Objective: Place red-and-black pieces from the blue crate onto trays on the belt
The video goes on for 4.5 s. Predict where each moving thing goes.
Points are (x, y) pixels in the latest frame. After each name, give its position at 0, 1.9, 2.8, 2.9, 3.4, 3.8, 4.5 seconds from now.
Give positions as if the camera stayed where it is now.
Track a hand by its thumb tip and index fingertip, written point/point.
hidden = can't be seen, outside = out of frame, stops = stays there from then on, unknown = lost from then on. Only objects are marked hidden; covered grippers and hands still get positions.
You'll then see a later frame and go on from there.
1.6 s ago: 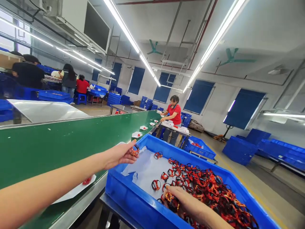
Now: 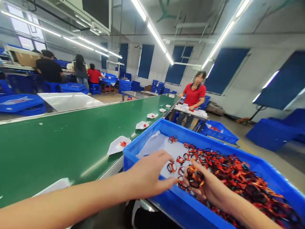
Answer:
bunch of red-and-black pieces: (194, 177) (194, 184) (194, 181) (194, 177) hidden hidden hidden
red-and-black ring piece: hidden (66, 157) (41, 210) (41, 210) hidden hidden hidden
red-and-black ring piece: hidden hidden hidden hidden (199, 165) (143, 139) (88, 151)
left hand: (177, 181)/(177, 166) (76, 164)/(79, 158) (78, 175)/(82, 164) (105, 167)/(108, 159) (204, 178)/(205, 167) (148, 135)/(149, 136) (84, 134)/(97, 146)
right hand: (189, 163)/(187, 177) (187, 167)/(185, 177) (189, 165)/(184, 175) (190, 163)/(184, 171) (204, 152)/(191, 157) (187, 164)/(184, 161) (171, 171)/(167, 169)

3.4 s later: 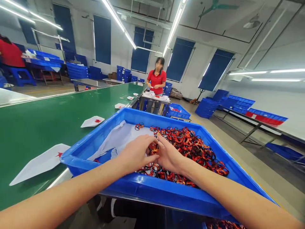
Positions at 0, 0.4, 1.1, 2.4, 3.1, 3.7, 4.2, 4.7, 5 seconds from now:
red-and-black ring piece: (153, 148) (83, 138) outside hidden hidden hidden hidden hidden hidden
red-and-black ring piece: hidden hidden hidden (112, 145) (59, 146) outside hidden hidden hidden
red-and-black ring piece: hidden hidden hidden hidden (138, 154) (123, 150) (125, 151) (117, 143) (115, 144)
left hand: (158, 158)/(159, 147) (89, 131)/(95, 131) outside (123, 151)/(124, 139) (95, 148)/(95, 135) (16, 175)/(15, 159) (130, 156)/(132, 141) (125, 148)/(126, 137) (127, 145)/(126, 141)
right hand: (157, 134)/(146, 142) (145, 149)/(144, 147) (134, 160)/(131, 159) (128, 139)/(123, 134) (138, 159)/(135, 152) (129, 145)/(123, 145) (130, 144)/(121, 147) (146, 163)/(145, 160) (138, 145)/(138, 146)

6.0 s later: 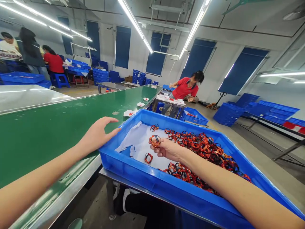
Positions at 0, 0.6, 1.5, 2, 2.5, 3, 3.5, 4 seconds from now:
red-and-black ring piece: (99, 132) (88, 151) (88, 151) (88, 151) hidden hidden hidden hidden
red-and-black ring piece: (155, 141) (145, 137) (140, 135) (138, 130) (105, 122) (113, 128) stops
red-and-black ring piece: (149, 158) (149, 158) (155, 139) (155, 142) (152, 144) (157, 141) (154, 135) (156, 134)
left hand: (120, 130)/(118, 123) (152, 142)/(152, 132) (147, 138)/(147, 133) (143, 131)/(143, 125) (112, 123)/(107, 119) (153, 143)/(153, 132) (154, 136)/(153, 133) (152, 141)/(153, 133)
right hand: (152, 144)/(151, 144) (148, 150)/(147, 147) (158, 134)/(150, 138) (156, 134)/(152, 144) (152, 136)/(147, 148) (155, 133)/(149, 144) (168, 134)/(171, 137) (156, 156)/(153, 149)

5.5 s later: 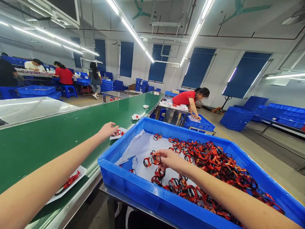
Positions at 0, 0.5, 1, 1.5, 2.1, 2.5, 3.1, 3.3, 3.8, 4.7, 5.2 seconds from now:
red-and-black ring piece: (156, 158) (156, 150) (149, 156) (150, 154) (150, 156) (151, 155) (150, 156) (148, 155) (105, 129) (104, 145) (104, 145)
red-and-black ring piece: hidden hidden hidden hidden hidden hidden hidden hidden (145, 164) (147, 163) (142, 128)
left hand: (122, 126)/(118, 124) (161, 158)/(165, 151) (155, 155)/(148, 161) (156, 157)/(150, 164) (153, 158)/(148, 159) (151, 158)/(148, 163) (152, 158)/(149, 161) (154, 157)/(148, 160) (109, 120)/(111, 126) (150, 168)/(149, 161) (142, 124)/(150, 127)
right hand: (153, 158)/(152, 157) (153, 152)/(154, 151) (153, 175)/(150, 156) (154, 171)/(149, 157) (154, 171)/(148, 159) (153, 171)/(148, 159) (153, 171)/(148, 159) (154, 171)/(148, 159) (153, 170)/(149, 161) stops

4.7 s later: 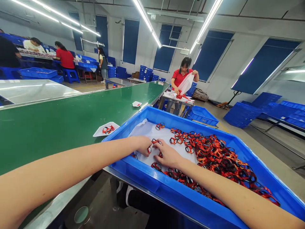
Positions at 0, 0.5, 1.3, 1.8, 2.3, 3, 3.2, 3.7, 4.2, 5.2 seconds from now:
red-and-black ring piece: (149, 150) (147, 115) (140, 113) (146, 113) (135, 108) (123, 115) stops
red-and-black ring piece: (155, 142) (155, 142) (155, 142) (155, 142) (155, 142) (155, 142) (155, 142) (152, 141) (152, 128) (159, 129)
left hand: (152, 154)/(151, 148) (147, 111)/(155, 114) (140, 111)/(139, 114) (144, 111)/(152, 110) (133, 107)/(138, 107) (119, 105)/(119, 107) (132, 110)/(132, 109) (153, 145)/(158, 142) (158, 133)/(159, 133) (160, 135)/(165, 126)
right hand: (156, 157)/(152, 147) (156, 157)/(152, 148) (156, 157)/(152, 148) (156, 157)/(152, 148) (156, 157)/(152, 148) (156, 156)/(152, 146) (156, 156)/(153, 146) (158, 148)/(155, 147) (161, 137)/(159, 135) (163, 136)/(162, 127)

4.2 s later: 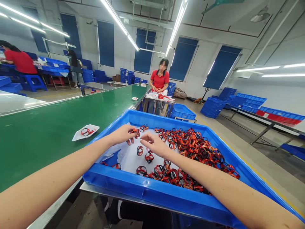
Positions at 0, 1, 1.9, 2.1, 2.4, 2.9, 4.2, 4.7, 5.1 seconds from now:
red-and-black ring piece: (134, 132) (140, 133) (137, 130) (138, 131) (136, 127) (136, 127) (135, 137) (130, 142) (131, 129)
red-and-black ring piece: (140, 151) (140, 151) (140, 151) (135, 153) (126, 144) (123, 147) (133, 145) (131, 138) (121, 125)
red-and-black ring piece: (142, 170) (142, 170) (142, 170) (142, 170) (142, 170) (142, 170) (142, 170) (142, 170) (137, 163)
left hand: (138, 137)/(140, 137) (140, 139)/(145, 129) (136, 137)/(140, 129) (135, 140)/(140, 131) (135, 135)/(137, 127) (135, 133)/(136, 125) (139, 148)/(144, 140) (140, 138)/(142, 141) (134, 120)/(139, 125)
right hand: (141, 141)/(141, 139) (144, 140)/(142, 130) (141, 151)/(140, 141) (141, 156)/(136, 151) (141, 138)/(137, 140) (141, 139)/(133, 142) (143, 136)/(138, 149) (148, 132)/(147, 139) (133, 166)/(129, 162)

